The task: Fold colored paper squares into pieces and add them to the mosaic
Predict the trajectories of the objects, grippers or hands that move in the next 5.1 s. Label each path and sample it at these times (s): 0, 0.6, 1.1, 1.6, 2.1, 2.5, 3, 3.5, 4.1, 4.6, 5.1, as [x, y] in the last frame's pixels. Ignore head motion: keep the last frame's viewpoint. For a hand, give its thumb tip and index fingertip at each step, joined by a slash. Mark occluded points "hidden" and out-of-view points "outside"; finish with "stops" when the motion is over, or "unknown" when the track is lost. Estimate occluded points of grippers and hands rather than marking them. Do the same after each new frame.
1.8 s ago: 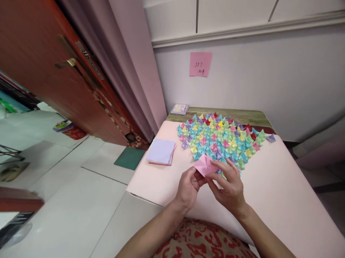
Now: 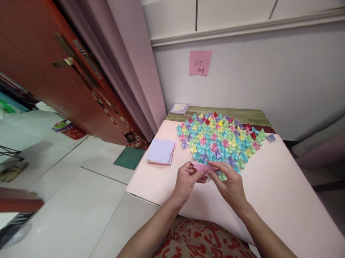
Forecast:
pink origami paper: [203, 167] [202, 168] [204, 168] [207, 177] [204, 166] [205, 165] [206, 165] [205, 170] [207, 168] [206, 166] [204, 166]
left hand: [206, 171]/[203, 168] [206, 172]/[200, 164] [206, 174]/[207, 161] [205, 174]/[206, 179] [206, 169]/[203, 166] [208, 167]/[205, 169] [205, 165]/[205, 170] [206, 166]/[207, 175] [207, 171]/[209, 164] [207, 170]/[201, 158] [206, 169]/[203, 162]
right hand: [210, 171]/[208, 163] [211, 173]/[206, 168] [206, 170]/[205, 169] [212, 176]/[214, 182] [208, 169]/[207, 165] [211, 167]/[207, 168] [207, 169]/[207, 169] [210, 169]/[209, 168] [210, 169]/[206, 164] [210, 170]/[207, 166] [210, 171]/[207, 168]

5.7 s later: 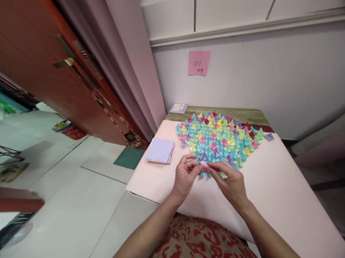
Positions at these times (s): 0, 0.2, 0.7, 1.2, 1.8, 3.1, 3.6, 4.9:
left hand: [201, 165]/[197, 159] [199, 163]/[199, 161] [204, 165]/[207, 166] [206, 167]/[205, 167] [196, 159]/[202, 167] [206, 166]/[204, 167] [207, 167]/[206, 170] [204, 168]/[203, 167]
right hand: [209, 169]/[206, 164] [211, 167]/[209, 165] [214, 166]/[208, 166] [215, 164]/[210, 167] [210, 166]/[213, 171] [223, 158]/[213, 162] [209, 169]/[210, 163] [223, 163]/[213, 158]

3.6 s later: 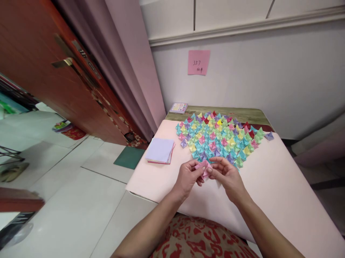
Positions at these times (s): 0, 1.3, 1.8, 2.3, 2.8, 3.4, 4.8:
right hand: [209, 168]/[210, 163] [222, 163]/[213, 157] [213, 168]/[212, 170] [214, 170]/[213, 172] [213, 172]/[210, 171] [210, 171]/[209, 171] [211, 171]/[210, 165]

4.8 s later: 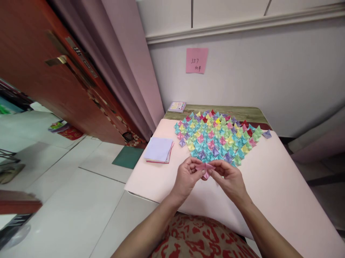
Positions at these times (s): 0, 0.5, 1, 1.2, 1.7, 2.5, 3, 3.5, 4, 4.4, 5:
left hand: [208, 171]/[202, 164] [209, 177]/[207, 171] [209, 171]/[204, 168] [208, 169]/[202, 163] [209, 178]/[210, 169] [207, 169]/[202, 160] [209, 169]/[206, 171] [210, 172]/[210, 170] [209, 171]/[208, 171] [207, 171]/[206, 171] [206, 171]/[206, 176]
right hand: [209, 170]/[209, 164] [213, 169]/[210, 171] [212, 170]/[208, 165] [212, 172]/[207, 165] [207, 174]/[207, 176] [208, 168]/[207, 166] [210, 169]/[205, 166] [208, 173]/[207, 167] [210, 172]/[205, 169] [208, 173]/[205, 172] [207, 171]/[207, 175]

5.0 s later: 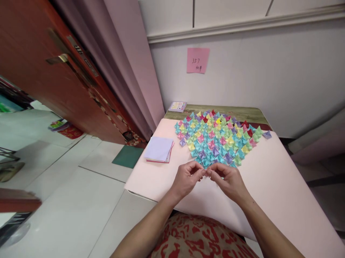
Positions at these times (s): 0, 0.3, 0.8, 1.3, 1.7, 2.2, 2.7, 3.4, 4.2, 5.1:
pink origami paper: [206, 171] [206, 169] [207, 165] [206, 165] [207, 166] [205, 166] [205, 166] [203, 170] [200, 172] [186, 149]
left hand: [207, 171]/[206, 176] [207, 169]/[207, 164] [206, 166]/[204, 166] [205, 165]/[202, 162] [207, 168]/[206, 165] [201, 161]/[201, 162] [199, 158]/[200, 161] [200, 168]/[202, 165] [197, 168]/[195, 168] [184, 148]/[185, 150]
right hand: [207, 171]/[207, 175] [210, 167]/[209, 166] [210, 167]/[206, 164] [211, 167]/[205, 165] [211, 166]/[205, 166] [213, 165]/[207, 165] [213, 163]/[207, 164] [208, 171]/[202, 170] [203, 173]/[202, 166] [205, 198]/[202, 198]

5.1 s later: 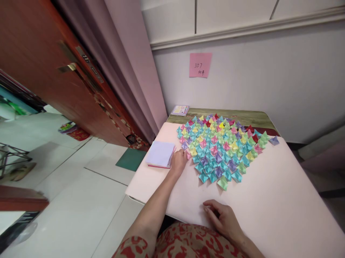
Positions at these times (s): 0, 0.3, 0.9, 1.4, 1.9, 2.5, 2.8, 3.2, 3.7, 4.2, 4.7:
lavender paper square: [161, 154] [161, 154] [161, 154] [161, 154] [160, 153] [157, 155] [155, 147] [212, 194] [210, 208] [212, 197] [205, 198]
left hand: [185, 153]/[187, 155] [187, 159]/[187, 156] [187, 159]/[191, 159] [184, 161]/[184, 153] [172, 163]/[165, 155] [166, 160]/[164, 159] [160, 157]/[163, 156] [199, 207]/[212, 205] [200, 201]/[203, 191] [195, 191]/[188, 179] [199, 199]/[198, 192]
right hand: [207, 209]/[203, 207] [206, 209]/[203, 207] [206, 208]/[202, 207] [206, 209]/[202, 209] [206, 212]/[203, 210] [206, 214]/[204, 209] [206, 216]/[205, 213] [226, 192]/[213, 183] [218, 204]/[214, 190] [216, 206]/[213, 190] [217, 203]/[219, 187]

